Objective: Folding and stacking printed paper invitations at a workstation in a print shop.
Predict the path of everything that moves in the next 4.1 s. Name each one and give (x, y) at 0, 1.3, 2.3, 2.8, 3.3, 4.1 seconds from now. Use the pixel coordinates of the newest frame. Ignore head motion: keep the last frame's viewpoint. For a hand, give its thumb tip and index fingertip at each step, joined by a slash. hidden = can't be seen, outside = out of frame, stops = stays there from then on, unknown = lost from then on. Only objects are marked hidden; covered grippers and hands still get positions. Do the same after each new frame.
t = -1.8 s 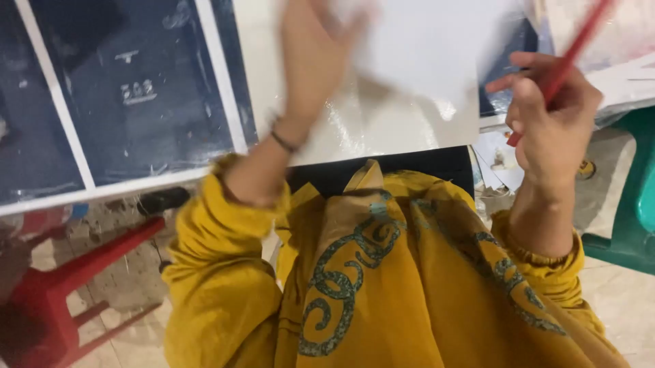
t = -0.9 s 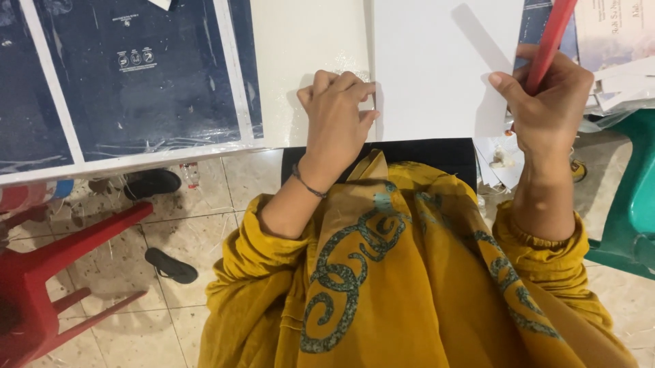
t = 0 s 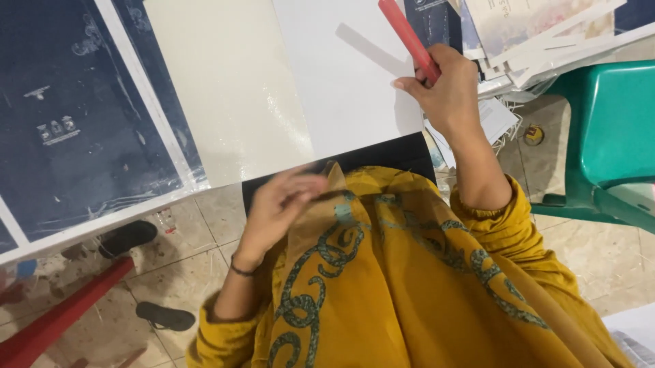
red folding stick: (411, 43) (328, 102) (423, 14) hidden hidden (461, 93)
floral invitation card: (292, 72) (331, 42) (343, 47) (417, 33) (537, 9) (537, 9)
floral invitation card: hidden outside outside outside outside (362, 75)
left hand: (312, 191)/(319, 171) (399, 172)/(391, 145) (321, 107)/(292, 88) (96, 155)/(65, 145) outside (303, 92)/(270, 50)
right hand: (394, 80)/(422, 76) (356, 88)/(337, 80) (400, 57)/(418, 65) unknown

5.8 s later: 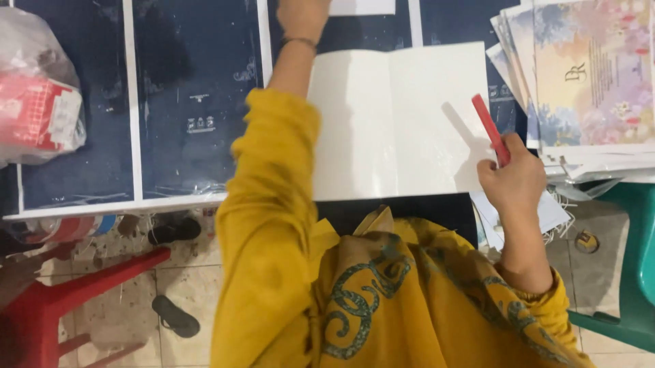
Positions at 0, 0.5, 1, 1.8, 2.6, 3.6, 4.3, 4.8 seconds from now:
red folding stick: (493, 135) (493, 138) (520, 127) (536, 138) (523, 134) (490, 126) (443, 156) (477, 136)
floral invitation card: (394, 123) (395, 129) (402, 131) (394, 149) (392, 150) (388, 136) (408, 125) (407, 120)
white insert sheet: (360, 6) (360, 14) (360, 24) (455, 148) (447, 148) (427, 135) hidden hidden
right hand: (494, 165)/(498, 152) (500, 168)/(500, 153) (504, 145)/(506, 140) (493, 149)/(511, 128) (482, 148)/(503, 144) (460, 148)/(488, 146) (436, 186)/(450, 147) (460, 160)/(461, 149)

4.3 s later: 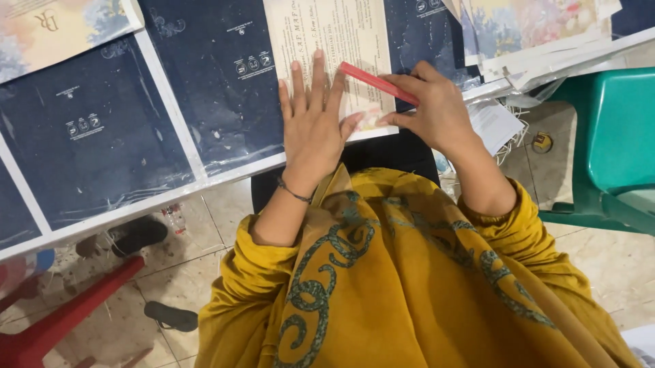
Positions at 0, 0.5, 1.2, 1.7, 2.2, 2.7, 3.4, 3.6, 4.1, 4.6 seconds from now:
red folding stick: (382, 85) (412, 52) (330, 79) (323, 84) (323, 83) outside (281, 99) (345, 39) (439, 44) outside
floral invitation card: (330, 56) (322, 54) (305, 129) (290, 126) (297, 130) (148, 148) (263, 103) (266, 107) (326, 99) outside
left hand: (364, 113)/(341, 68) (388, 144)/(384, 92) (312, 172)/(316, 162) (307, 173)/(320, 174) (316, 177)/(321, 169) (334, 160)/(338, 144) (346, 168)/(357, 145) (329, 166)/(334, 147) (351, 164)/(350, 134) (207, 60)/(198, 21)
right hand: (381, 123)/(386, 73) (399, 86)/(398, 73) (327, 106)/(329, 57) (321, 116)/(323, 63) (321, 113)/(323, 63) outside (291, 23)/(312, 7) (351, 26)/(333, 2) (415, 76)/(413, 66) (556, 2)/outside

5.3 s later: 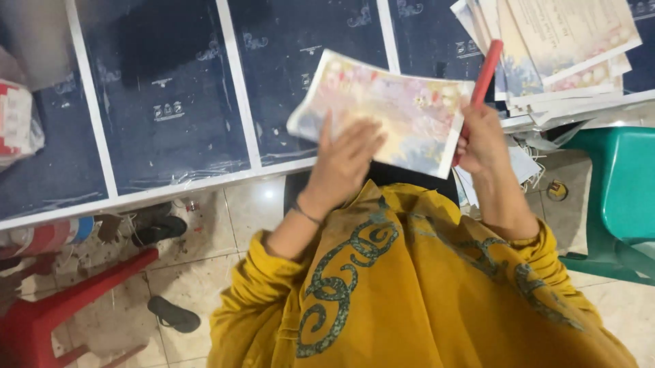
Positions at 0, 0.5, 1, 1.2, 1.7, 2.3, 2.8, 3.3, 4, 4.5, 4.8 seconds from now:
red folding stick: (478, 97) (489, 85) (501, 72) (496, 83) (457, 114) (452, 117) (459, 118) (471, 87) (474, 83) (483, 74) (483, 77)
floral invitation card: hidden (228, 31) (231, 30) (257, 26) (377, 80) (373, 83) (379, 87) (387, 91) (365, 86) stops
left hand: (365, 150)/(385, 132) (276, 102)/(278, 81) (241, 64)/(250, 46) (229, 61)/(241, 50) (352, 126)/(372, 119) (428, 128)/(411, 132) (421, 137)/(419, 137) (331, 140)/(329, 132) (282, 3)/outside unknown

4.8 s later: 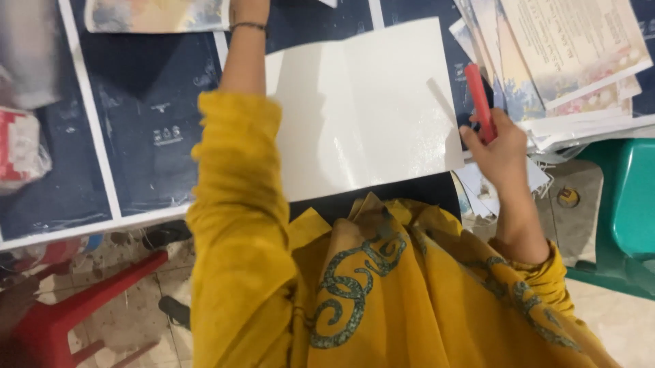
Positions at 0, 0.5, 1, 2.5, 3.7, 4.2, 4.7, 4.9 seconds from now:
red folding stick: (481, 104) (497, 110) (475, 105) (442, 96) (347, 70) (460, 103) (558, 80) (602, 69)
floral invitation card: (358, 110) (331, 125) (345, 133) (368, 115) (372, 110) (369, 114) (537, 79) (529, 90)
right hand: (465, 128)/(478, 124) (457, 121)/(476, 124) (442, 127)/(460, 114) (426, 122)/(436, 118) (373, 79)/(362, 76) (445, 111)/(444, 124) (605, 78)/(614, 77) (561, 93)/(575, 93)

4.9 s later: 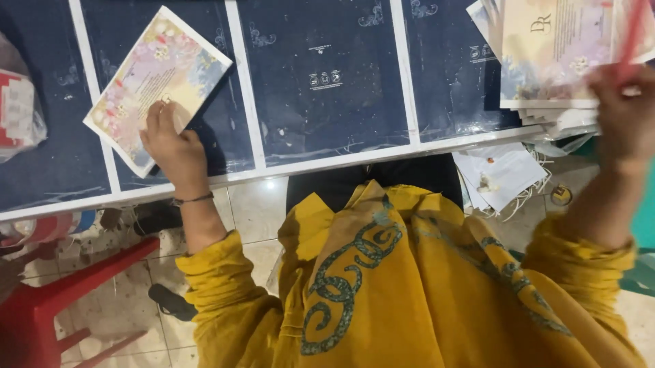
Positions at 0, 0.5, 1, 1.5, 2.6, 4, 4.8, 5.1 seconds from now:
red folding stick: (629, 46) (437, 102) (492, 109) (481, 122) (465, 136) (470, 124) (479, 82) (497, 78)
floral invitation card: (158, 90) (345, 124) (379, 101) (404, 94) (403, 94) (394, 98) (362, 78) (361, 81)
left hand: (183, 133)/(170, 103) (334, 163)/(346, 148) (343, 138)/(363, 124) (349, 119)/(339, 89) (437, 161)/(426, 153) (416, 149)/(413, 144) outside/(264, 9) outside
right hand: (586, 70)/(599, 71) (434, 104)/(427, 104) (471, 125)/(463, 113) (452, 141)/(455, 137) (436, 147)/(438, 142) (450, 160)/(449, 144) (475, 106)/(491, 117) (483, 99)/(490, 90)

